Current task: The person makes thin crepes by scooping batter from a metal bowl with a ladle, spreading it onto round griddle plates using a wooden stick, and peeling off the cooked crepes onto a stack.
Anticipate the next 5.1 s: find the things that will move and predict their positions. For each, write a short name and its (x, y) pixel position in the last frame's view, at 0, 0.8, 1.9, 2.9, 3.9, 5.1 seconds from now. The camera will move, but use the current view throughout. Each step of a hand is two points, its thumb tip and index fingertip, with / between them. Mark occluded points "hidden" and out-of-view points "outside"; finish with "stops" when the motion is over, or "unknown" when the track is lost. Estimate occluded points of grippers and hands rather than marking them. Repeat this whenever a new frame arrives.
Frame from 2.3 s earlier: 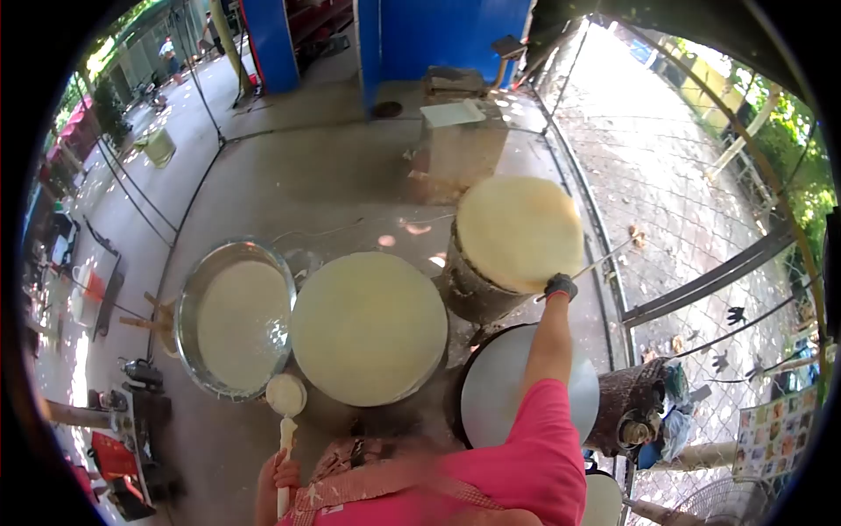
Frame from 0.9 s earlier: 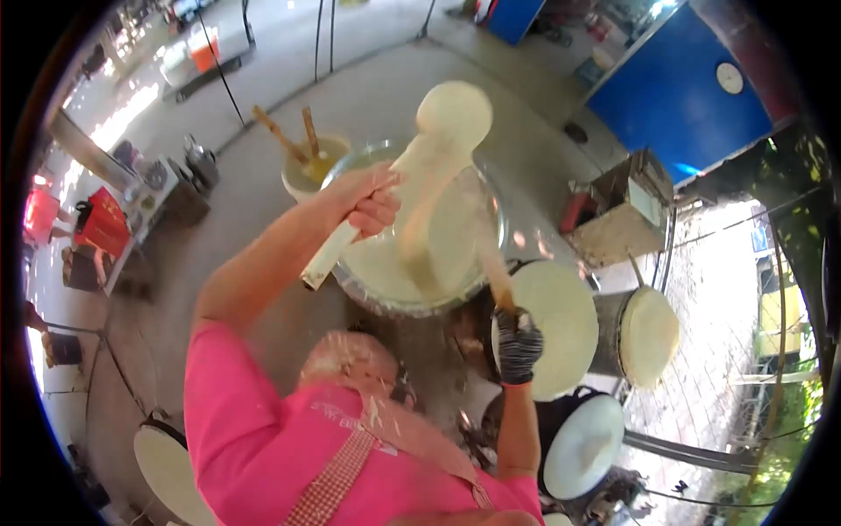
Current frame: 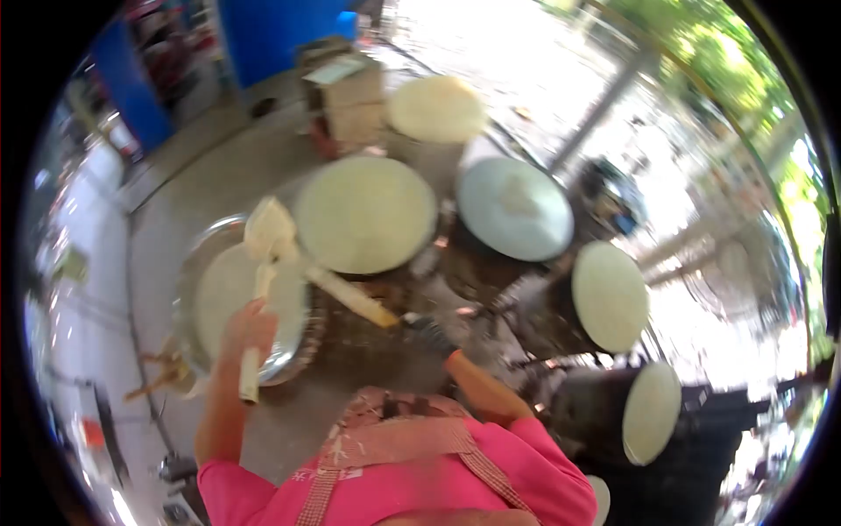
long-handled batter ladle: (263, 283) (519, 191) (457, 180) (484, 203) (471, 248) (395, 305)
flat wooden spreading stick: (348, 295) (567, 227) (562, 208) (554, 207) (513, 197) (562, 262)
left hand: (260, 297)/(255, 314) (513, 199)/(515, 178) (450, 196)/(451, 177) (482, 228)/(487, 220) (462, 268)/(470, 269) (391, 326)/(393, 317)
right hand: (419, 335)/(418, 328) (574, 275)/(575, 268) (552, 226)/(546, 229) (565, 227)/(561, 226) (554, 221)/(551, 221) (601, 304)/(597, 309)

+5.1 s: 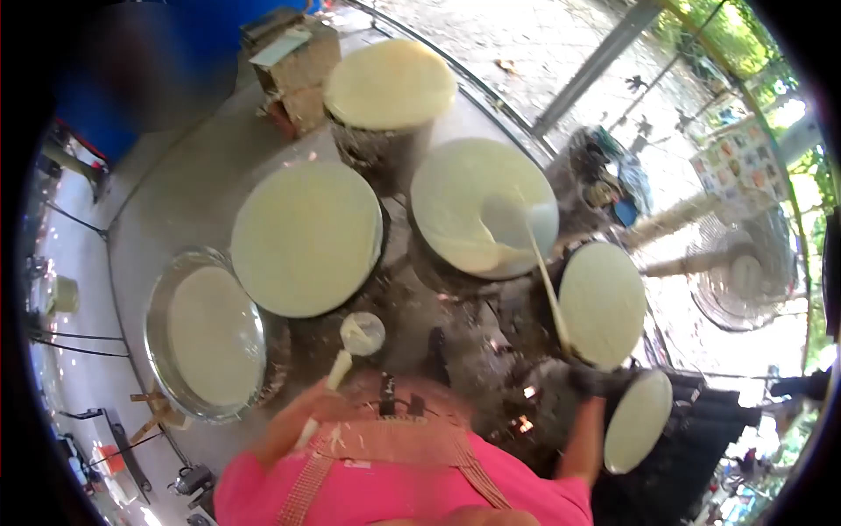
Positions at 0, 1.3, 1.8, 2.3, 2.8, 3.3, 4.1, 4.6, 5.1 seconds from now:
long-handled batter ladle: (342, 366) (387, 369) (395, 361) (368, 347) (393, 278) (474, 245) (459, 383) (521, 485) (515, 498)
flat wooden spreading stick: (545, 283) (525, 244) (537, 227) (494, 243) (550, 253) (495, 258) (589, 368) outside outside
left hand: (339, 395)/(343, 376) (367, 402)/(382, 393) (383, 391)/(391, 378) (352, 370)/(349, 377) (383, 296)/(376, 308) (477, 257)/(469, 263) (438, 390)/(455, 394) (512, 478)/(508, 483) (508, 492)/(510, 502)
right hand: (588, 339)/(583, 342) (522, 290)/(525, 291) (528, 261)/(533, 258) (502, 300)/(502, 293) (547, 281)/(546, 284) (512, 321)/(514, 325) (553, 414)/(558, 415) outside outside

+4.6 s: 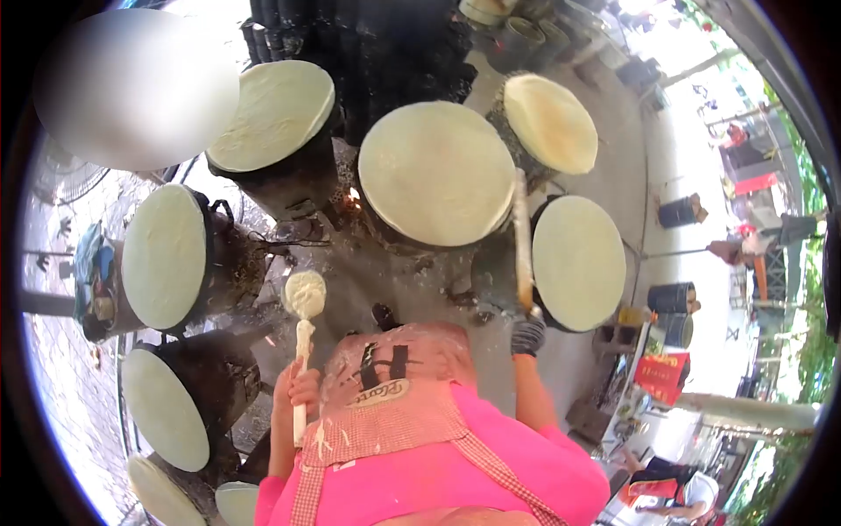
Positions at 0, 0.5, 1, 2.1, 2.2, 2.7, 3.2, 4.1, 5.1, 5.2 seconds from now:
long-handled batter ladle: (304, 339) (326, 333) (302, 360) (282, 323) (289, 319) (371, 283) (397, 249) (244, 308) (252, 273) (276, 265)
flat wooden spreading stick: (523, 246) (459, 289) (322, 195) (343, 100) (363, 69) (642, 42) (625, 138) (225, 180) outside outside
thin round crepe: (436, 174) (436, 174) (438, 172) (436, 130) (448, 120) (555, 61) (555, 120) stops
thin round crepe: (272, 114) (272, 114) (272, 114) (272, 114) (272, 114) (272, 114) (272, 114) (272, 114) (404, 1) (457, 9)
left hand: (297, 358)/(294, 378) (320, 348)/(330, 340) (302, 375)/(296, 395) (282, 338)/(280, 348) (290, 334)/(290, 344) (368, 306)/(372, 310) (394, 269)/(397, 289) (250, 322)/(253, 320) (253, 292)/(247, 310) (275, 287)/(270, 304)
right hand: (515, 307)/(523, 308) (482, 341)/(494, 331) (391, 219)/(396, 211) (428, 100)/(433, 95) (445, 82)/(453, 76) (626, 65)/(628, 74) (598, 158)/(596, 171) (290, 189)/(296, 177) outside (523, 7)/(524, 13)

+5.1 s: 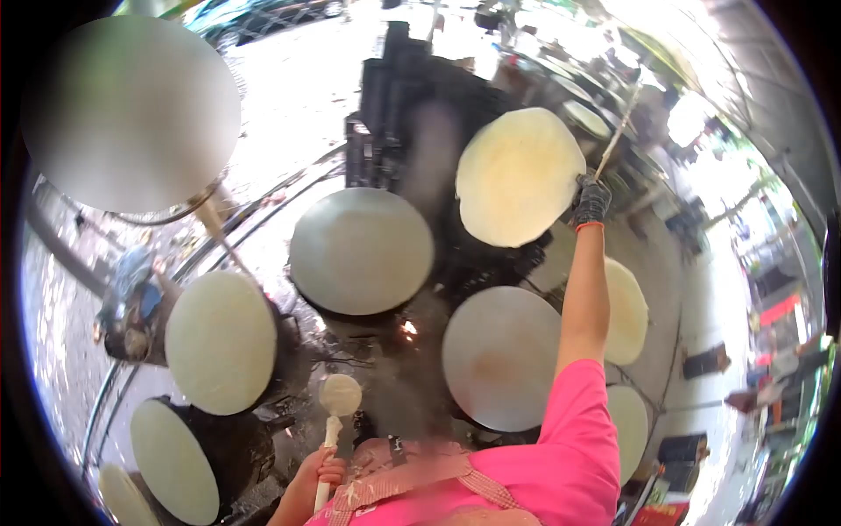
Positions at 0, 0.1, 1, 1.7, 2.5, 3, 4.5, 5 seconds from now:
long-handled batter ladle: (332, 430) (359, 431) (448, 476) outside hidden hidden (532, 336) (459, 389)
flat wooden spreading stick: (618, 131) (669, 200) hidden outside hidden outside (575, 371) (570, 374)
thin round crepe: (519, 176) (562, 196) (612, 312) stops
left hand: (331, 446)/(323, 461) (354, 449)/(349, 465) (445, 495)/(448, 506) outside unknown
right hand: (579, 177)/(577, 183) (626, 218)/(626, 224) (596, 357)/(596, 359) outside unknown

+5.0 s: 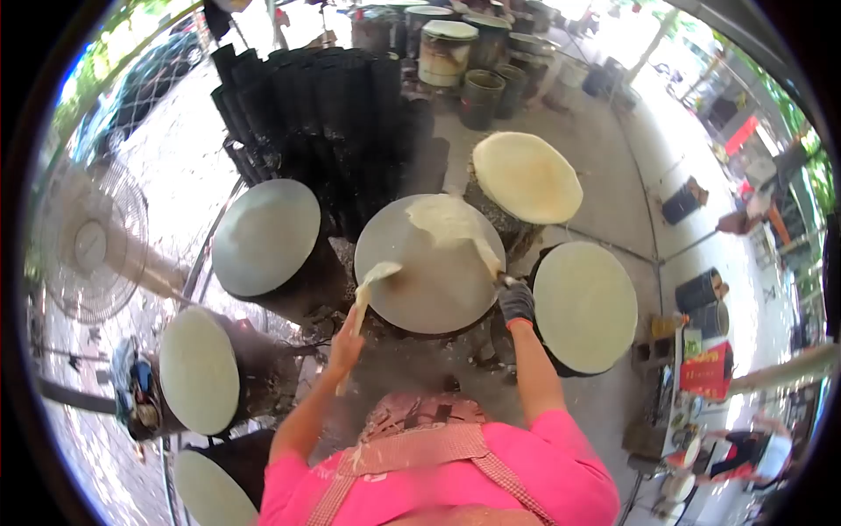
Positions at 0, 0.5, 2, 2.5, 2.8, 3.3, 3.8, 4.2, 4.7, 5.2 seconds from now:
long-handled batter ladle: (361, 302) (348, 317) (352, 409) (356, 430) (353, 449) (309, 454) (303, 480) (317, 462) (355, 429) (347, 436)
flat wooden spreading stick: (484, 247) (436, 261) (420, 262) (435, 283) (395, 271) (448, 347) (396, 328) (416, 338) (493, 294) (471, 291)
left hand: (359, 333)/(354, 301) (346, 355)/(337, 325) (372, 431)/(361, 423) (379, 449)/(367, 444) (369, 461)/(360, 455) (317, 471)/(313, 462) (307, 503)/(313, 506) (321, 493)/(329, 477) (357, 456)/(357, 467) (347, 459)/(348, 468)
right hand: (492, 285)/(492, 289) (466, 295)/(465, 292) (477, 264)/(472, 263) (489, 258)/(485, 259) (471, 253)/(469, 254) (486, 388)/(488, 384) (436, 378)/(443, 374) (447, 366)/(453, 365) (503, 332)/(503, 329) (488, 314)/(485, 315)

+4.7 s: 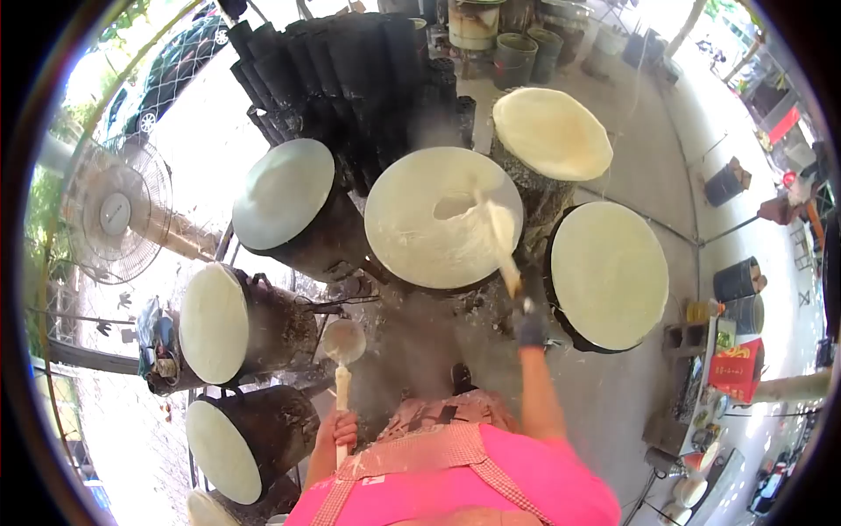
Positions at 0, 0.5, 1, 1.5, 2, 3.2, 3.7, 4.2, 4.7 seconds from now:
long-handled batter ladle: (342, 381) (332, 387) (314, 375) (361, 263) (338, 310) outside outside hidden outside
flat wooden spreading stick: (503, 250) (480, 245) (511, 205) (494, 247) (417, 262) outside outside outside outside
left hand: (341, 410)/(338, 420) (330, 411)/(329, 421) (310, 393)/(307, 406) (365, 276)/(360, 284) (346, 325)/(348, 336) outside outside unknown
right hand: (512, 291)/(513, 289) (497, 271)/(494, 272) (517, 259)/(521, 263) (522, 291)/(531, 291) (464, 338)/(473, 335) outside outside outside outside

